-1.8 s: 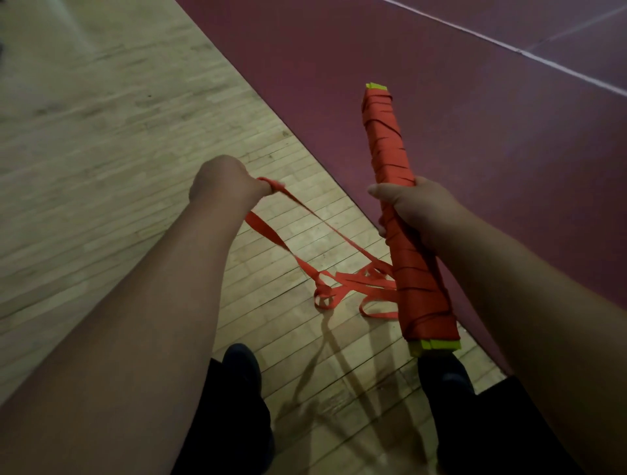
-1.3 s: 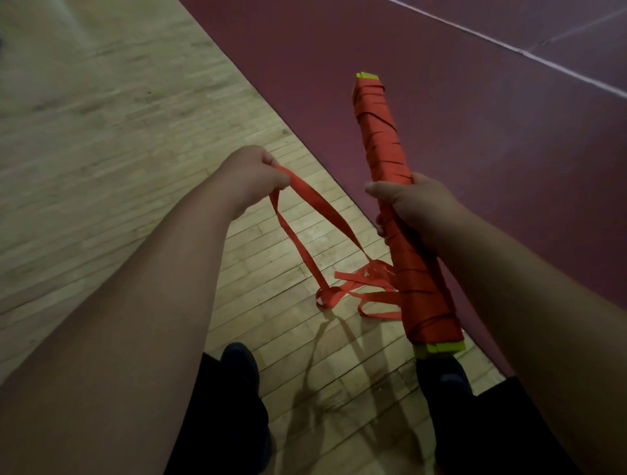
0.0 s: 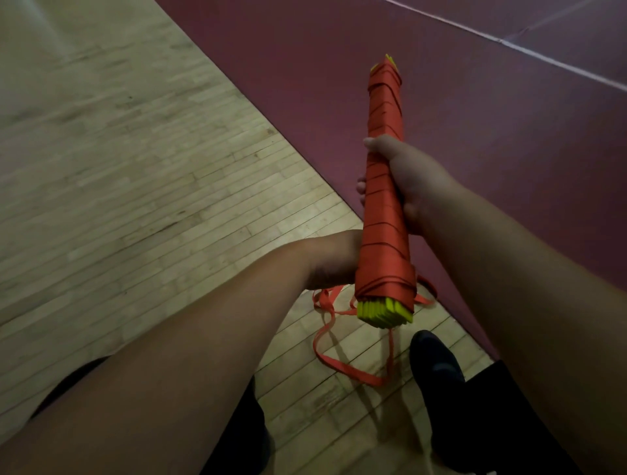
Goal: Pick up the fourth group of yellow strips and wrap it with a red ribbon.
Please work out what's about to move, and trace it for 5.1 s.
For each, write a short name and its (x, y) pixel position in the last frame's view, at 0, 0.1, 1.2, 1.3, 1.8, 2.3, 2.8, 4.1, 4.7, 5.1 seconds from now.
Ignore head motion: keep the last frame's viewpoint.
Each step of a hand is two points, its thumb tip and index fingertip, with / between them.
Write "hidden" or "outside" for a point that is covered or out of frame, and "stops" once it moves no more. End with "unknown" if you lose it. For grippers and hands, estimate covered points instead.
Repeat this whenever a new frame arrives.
yellow strip bundle wrapped in red ribbon: (383, 191) (385, 190) (386, 181) (384, 171) (380, 175) (364, 183) (363, 179) (363, 241) (355, 228) (309, 164)
red ribbon: (331, 318) (333, 317) (322, 307) (325, 307) (314, 307) (309, 303) (316, 293) (323, 300) (312, 296) (316, 255)
left hand: (384, 275)/(377, 274) (389, 275)/(385, 274) (401, 235)/(359, 275) (400, 255)/(357, 272) (393, 255)/(349, 274) (382, 261)/(340, 281) (371, 266)/(343, 267) (381, 281)/(341, 285) (382, 255)/(343, 271) (339, 162)/(325, 194)
right hand: (360, 144)/(364, 165) (361, 143)/(365, 162) (357, 146)/(379, 160) (356, 142)/(376, 152) (363, 122)/(366, 155) (342, 137)/(340, 156) (348, 151)/(346, 169) (346, 167)/(359, 196) (338, 163)/(350, 175) (334, 152)/(328, 209)

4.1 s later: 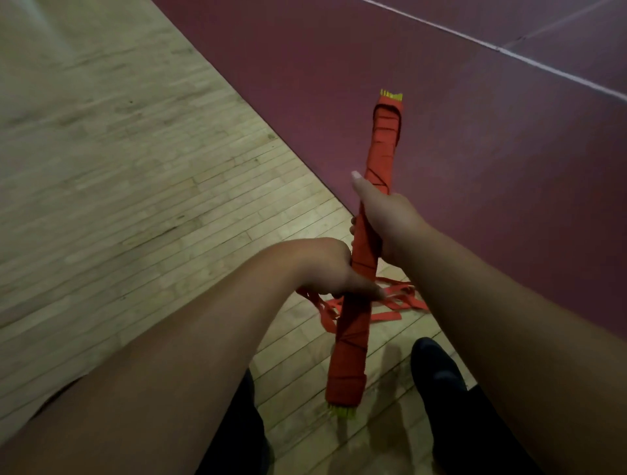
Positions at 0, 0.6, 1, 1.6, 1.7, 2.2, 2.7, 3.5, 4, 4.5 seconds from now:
yellow strip bundle wrapped in red ribbon: (366, 250) (358, 237) (313, 173) (286, 160) (294, 158) (301, 170) (321, 160) (318, 173) (346, 176) (335, 174)
red ribbon: (326, 309) (315, 305) (320, 264) (317, 275) (322, 279) (312, 284) (329, 284) (319, 285) (337, 281) (327, 278)
left hand: (385, 290)/(344, 293) (385, 264)/(346, 279) (343, 171)/(329, 202) (314, 135)/(301, 185) (317, 133)/(296, 175) (328, 150)/(314, 198) (335, 141)/(315, 191) (325, 133)/(315, 189) (347, 152)/(347, 177) (339, 131)/(315, 182)
right hand: (349, 175)/(362, 204) (342, 171)/(353, 183) (339, 161)/(331, 216) (320, 231)/(338, 207) (322, 217)/(326, 209) (314, 234)/(341, 210) (331, 213)/(328, 211) (319, 224)/(342, 214) (341, 199)/(318, 238) (323, 200)/(329, 208)

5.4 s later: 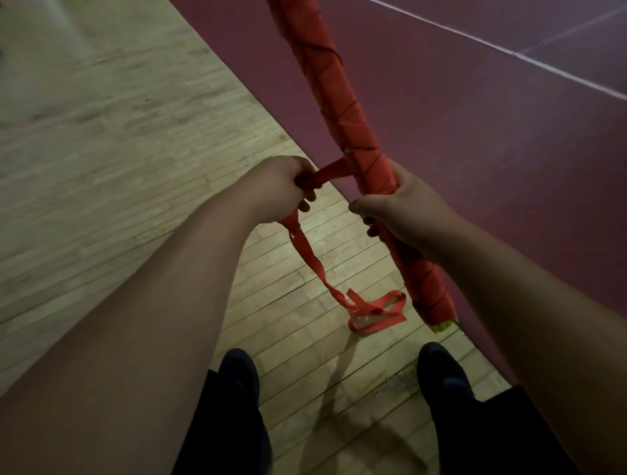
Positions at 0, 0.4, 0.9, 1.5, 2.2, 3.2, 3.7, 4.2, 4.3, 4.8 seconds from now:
yellow strip bundle wrapped in red ribbon: (367, 162) (374, 168) (360, 182) (363, 173) (365, 176) (349, 179) (350, 180) (363, 197) (363, 199) (359, 192)
red ribbon: (318, 269) (308, 257) (315, 245) (339, 267) (316, 276) (320, 280) (328, 279) (339, 280) (337, 280) (343, 280)
left hand: (297, 190)/(318, 186) (243, 164)/(247, 176) (263, 160)/(260, 138) (340, 199)/(347, 179) (335, 200)/(336, 177) (348, 144)/(331, 174) (350, 129)/(334, 183) (349, 114)/(337, 164) (348, 123)/(331, 177) (345, 117)/(325, 157)
right hand: (352, 209)/(359, 171) (357, 210)/(370, 173) (345, 223)/(353, 187) (349, 212)/(351, 186) (356, 218)/(355, 193) (332, 213)/(356, 202) (344, 218)/(355, 200) (346, 207)/(335, 211) (338, 212)/(348, 213) (343, 206)/(332, 220)

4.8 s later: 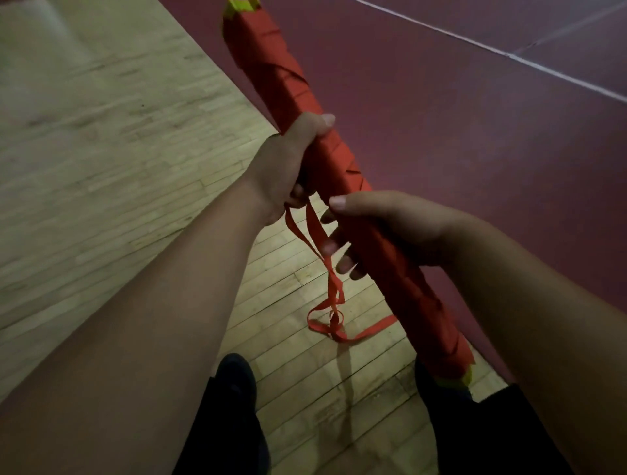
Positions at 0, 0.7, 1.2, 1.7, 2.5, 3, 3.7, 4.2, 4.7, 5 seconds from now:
yellow strip bundle wrapped in red ribbon: (348, 196) (353, 214) (350, 208) (361, 219) (356, 208) (354, 227) (370, 237) (356, 217) (375, 229) (370, 230)
red ribbon: (333, 284) (328, 283) (316, 282) (307, 285) (317, 267) (311, 267) (315, 262) (300, 266) (302, 253) (298, 258)
left hand: (332, 121)/(313, 161) (325, 127)/(322, 156) (327, 140)/(324, 191) (334, 142)/(324, 197) (337, 133)/(320, 172) (337, 123)/(306, 178) (332, 102)/(313, 159) (321, 125)/(314, 180) (319, 98)/(319, 141) (325, 124)/(315, 179)
right hand: (331, 210)/(322, 224) (330, 220)/(319, 225) (327, 220)/(344, 218) (327, 232)/(348, 214) (330, 204)/(339, 209) (319, 224)/(328, 227) (326, 217)/(322, 215) (322, 236)/(347, 199) (352, 200)/(324, 220) (331, 225)/(341, 198)

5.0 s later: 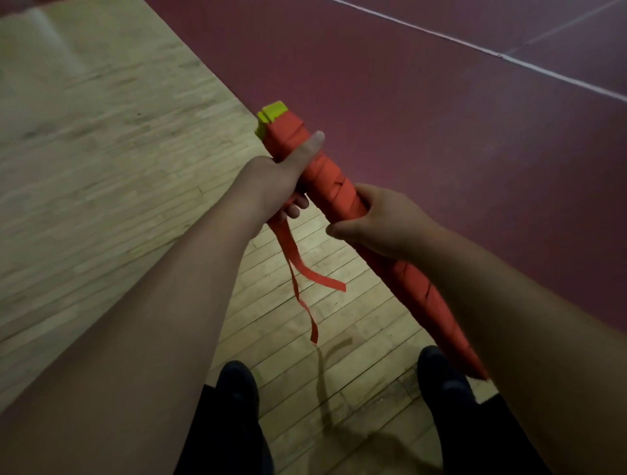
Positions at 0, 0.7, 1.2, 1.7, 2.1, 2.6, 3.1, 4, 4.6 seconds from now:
yellow strip bundle wrapped in red ribbon: (367, 235) (366, 237) (358, 236) (356, 258) (343, 246) (343, 242) (332, 227) (315, 206) (317, 202)
red ribbon: (296, 264) (303, 259) (294, 261) (279, 271) (268, 275) (277, 255) (281, 262) (273, 254) (276, 245)
left hand: (319, 131)/(310, 185) (315, 130)/(312, 181) (318, 141)/(310, 177) (300, 168)/(291, 215) (253, 128)/(267, 172) (273, 159)/(282, 197) (297, 162)/(305, 218) (292, 159)/(297, 200) (317, 162)/(308, 209)
right hand: (328, 230)/(338, 203) (328, 234)/(339, 225) (331, 231)/(337, 230) (319, 263)/(333, 246) (318, 235)/(308, 254) (312, 234)/(333, 236) (321, 254)/(338, 238) (320, 231)/(332, 207) (308, 235)/(337, 219)

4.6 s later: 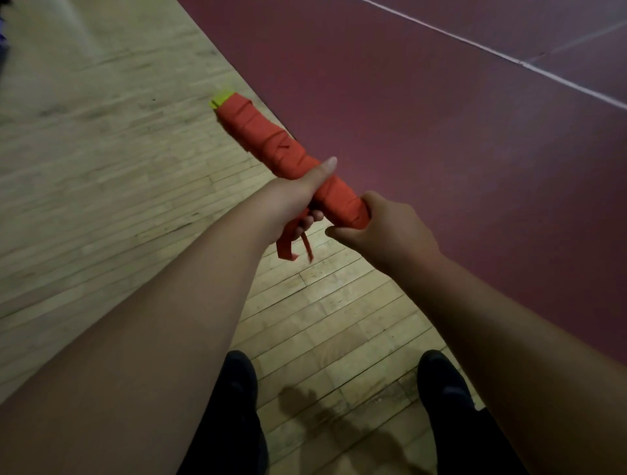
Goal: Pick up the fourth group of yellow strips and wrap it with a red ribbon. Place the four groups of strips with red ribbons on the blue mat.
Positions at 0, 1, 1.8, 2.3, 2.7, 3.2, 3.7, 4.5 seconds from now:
yellow strip bundle wrapped in red ribbon: (335, 198) (303, 213) (225, 229) (181, 232) (103, 254) (69, 317) (111, 384) (173, 444)
red ribbon: (291, 238) (254, 242) (174, 243) (170, 197) hidden hidden hidden hidden
pinkish-red wrapped strip bundle: hidden hidden hidden hidden hidden outside (67, 467) (120, 457)
left hand: (338, 157)/(325, 204) (292, 155)/(288, 189) (204, 175)/(210, 203) (165, 203)/(163, 212) (94, 222)/(88, 226) (63, 294)/(58, 289) (100, 348)/(108, 355) outside
right hand: (324, 230)/(353, 216) (291, 203)/(295, 219) (200, 220)/(203, 253) (166, 256)/(198, 232) (73, 271)/(104, 244) (25, 327)/(36, 298) (88, 391)/(96, 371) (162, 473)/(166, 462)

